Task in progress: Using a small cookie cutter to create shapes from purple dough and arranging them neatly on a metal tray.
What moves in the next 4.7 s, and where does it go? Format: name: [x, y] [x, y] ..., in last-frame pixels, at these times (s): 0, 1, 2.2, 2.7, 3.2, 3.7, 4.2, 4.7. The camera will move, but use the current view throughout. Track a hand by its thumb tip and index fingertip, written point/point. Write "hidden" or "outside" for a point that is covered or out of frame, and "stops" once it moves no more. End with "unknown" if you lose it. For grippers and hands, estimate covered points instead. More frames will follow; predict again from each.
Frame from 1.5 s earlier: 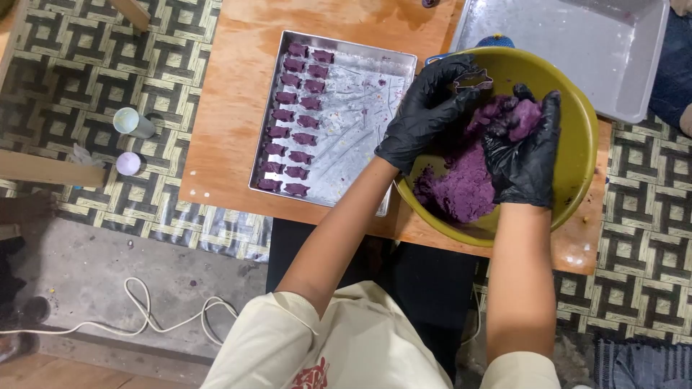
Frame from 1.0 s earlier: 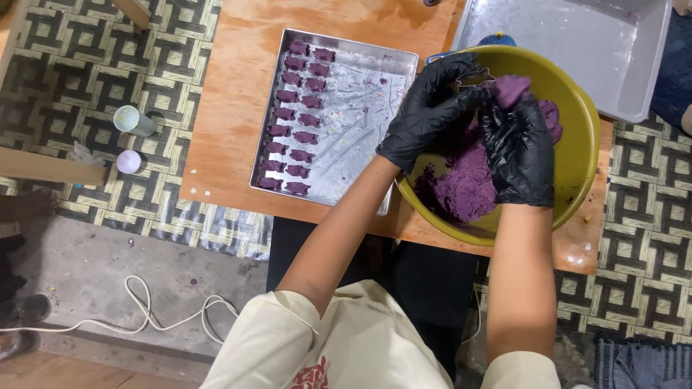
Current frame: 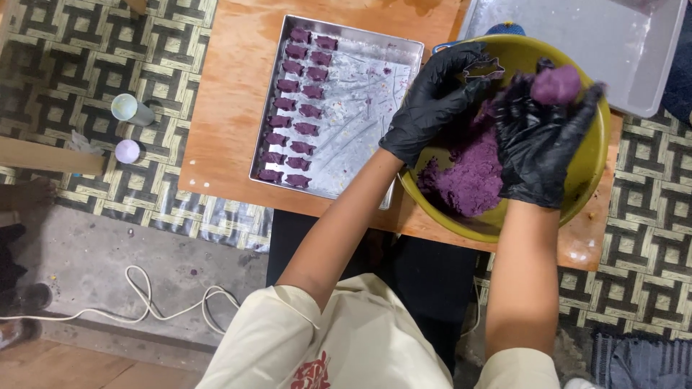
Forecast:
handful of purple dough: [556, 85] [531, 93] [530, 93] [529, 92] [532, 84] [535, 81] [543, 90] [541, 93]
right hand: [596, 91]/[547, 61] [545, 89]/[537, 62] [546, 87]/[542, 69] [557, 90]/[537, 69] [544, 83]/[546, 68] [554, 87]/[549, 64] [542, 84]/[553, 73] [561, 89]/[554, 72]

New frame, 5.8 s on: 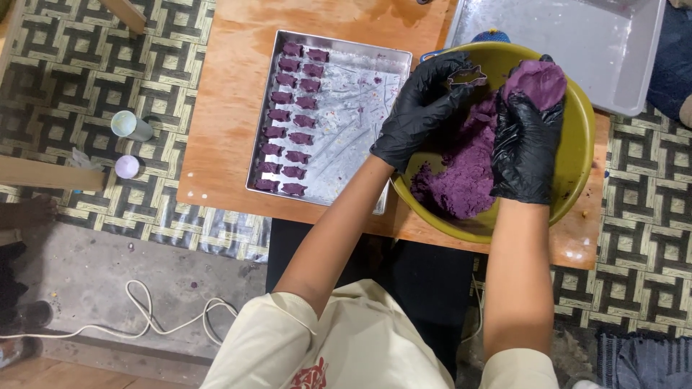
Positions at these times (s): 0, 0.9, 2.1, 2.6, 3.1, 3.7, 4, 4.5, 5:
small metal cookie cutter: [467, 78] [468, 79] [469, 79] [469, 79] [475, 97] [480, 98] [483, 96] [476, 95] [472, 98]
handful of purple dough: [535, 84] [541, 94] [533, 87] [526, 90] [482, 95] stops
left hand: [473, 88]/[470, 58] [468, 90]/[466, 56] [470, 90]/[467, 57] [472, 88]/[473, 60] [485, 108]/[486, 75] [483, 106]/[477, 78] [486, 113]/[480, 72] [476, 104]/[473, 78] [471, 110]/[469, 91]
right hand: [511, 98]/[551, 67] [544, 91]/[559, 73] [526, 93]/[548, 73] [535, 90]/[543, 72] [528, 85]/[501, 65] [534, 84]/[494, 57] [537, 85]/[501, 57] [533, 84]/[496, 57] [526, 88]/[493, 61]

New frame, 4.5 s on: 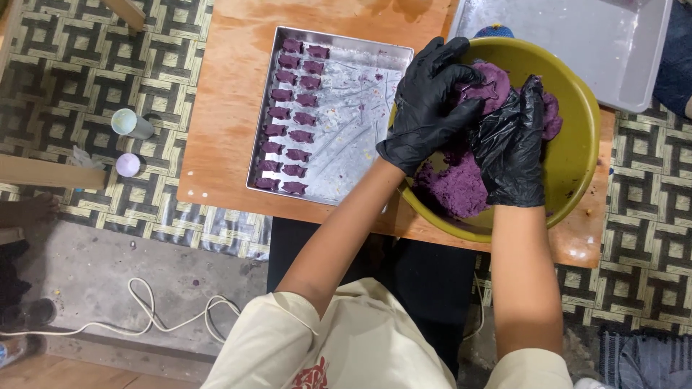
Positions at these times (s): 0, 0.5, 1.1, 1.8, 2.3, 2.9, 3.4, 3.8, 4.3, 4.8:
right hand: [534, 79]/[496, 51] [526, 83]/[493, 55] [525, 83]/[489, 58] [527, 84]/[494, 57] [527, 84]/[490, 57] [516, 86]/[490, 62] [490, 99]/[488, 77] [484, 102]/[484, 79] [492, 97]/[484, 75] [494, 103]/[490, 76]

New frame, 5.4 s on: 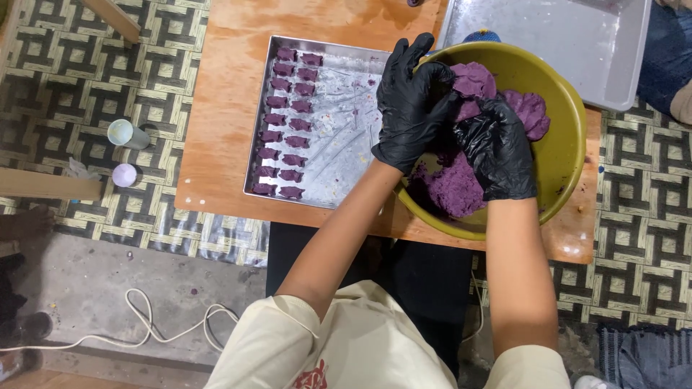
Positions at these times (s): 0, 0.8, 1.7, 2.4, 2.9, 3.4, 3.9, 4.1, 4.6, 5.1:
small metal cookie cutter: [461, 86] [467, 93] [466, 97] [467, 95] [458, 84] [458, 87] [469, 97] [470, 100] [473, 100] [476, 105]
handful of purple dough: [474, 86] [476, 86] [473, 90] [495, 87] [496, 98] hidden hidden hidden hidden hidden
small cut-out purple dough shape: hidden [467, 93] [466, 97] [467, 95] [458, 84] [458, 87] [469, 97] [469, 100] [472, 100] [474, 106]
left hand: [456, 90]/[444, 72] [464, 97]/[454, 76] [468, 109]/[454, 85] [468, 106]/[459, 81] [457, 98]/[450, 72] [457, 100]/[450, 77] [464, 108]/[459, 82] [470, 110]/[464, 81] [467, 108]/[463, 80] [469, 117]/[473, 85]
right hand: [488, 103]/[482, 107] [491, 92]/[475, 79] [499, 85]/[478, 71] [531, 82]/[497, 64] [451, 134]/[487, 92] [502, 85]/[505, 84] [519, 90]/[503, 73] [479, 90]/[472, 77] [474, 96]/[472, 80] [480, 98]/[477, 82]

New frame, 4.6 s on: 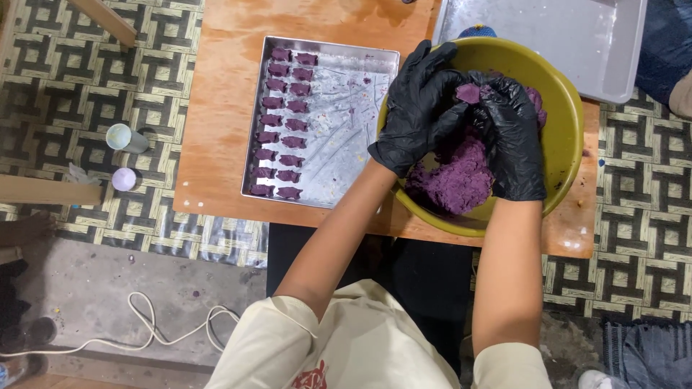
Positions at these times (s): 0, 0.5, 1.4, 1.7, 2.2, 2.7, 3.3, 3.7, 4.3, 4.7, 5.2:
small metal cookie cutter: [469, 94] [472, 99] [470, 98] [469, 96] [465, 96] [461, 97] [456, 95] [456, 92] [339, 94] [284, 70] [313, 53]
small cut-out purple dough shape: [468, 94] [470, 100] [468, 98] [467, 96] [465, 96] [461, 97] [456, 95] [456, 92] [339, 94] [284, 70] [313, 53]
left hand: [463, 102]/[459, 75] [465, 112]/[469, 79] [465, 109]/[469, 78] [463, 104]/[462, 72] [465, 105]/[456, 70] [463, 108]/[451, 77] [462, 104]/[449, 74] [459, 102]/[446, 74] [343, 101]/[340, 71] [290, 84]/[282, 58] [321, 73]/[313, 57]
right hand: [470, 89]/[468, 74] [476, 92]/[473, 76] [472, 89]/[468, 80] [476, 93]/[467, 74] [502, 87]/[474, 67] [467, 100]/[459, 68] [464, 101]/[459, 74] [462, 99]/[467, 74] [344, 104]/[333, 69] [293, 80]/[286, 54] [322, 55]/[310, 41]

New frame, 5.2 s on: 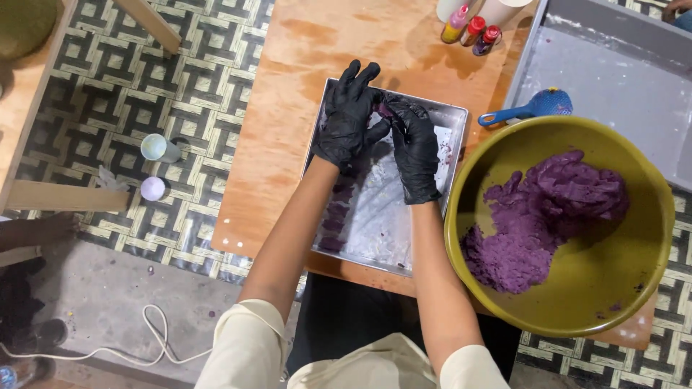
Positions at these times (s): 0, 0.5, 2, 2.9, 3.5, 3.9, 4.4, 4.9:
left hand: [384, 126]/[379, 109] [392, 119]/[381, 98] [389, 114]/[378, 99] [389, 114]/[377, 104] [393, 120]/[386, 89] [393, 115]/[380, 105] [396, 120]/[384, 101] [391, 123]/[387, 97]
right hand: [395, 117]/[385, 102] [397, 116]/[386, 97] [396, 122]/[384, 98] [396, 119]/[394, 105] [395, 118]/[389, 105] [400, 119]/[400, 100] [397, 120]/[390, 103] [398, 121]/[393, 105]

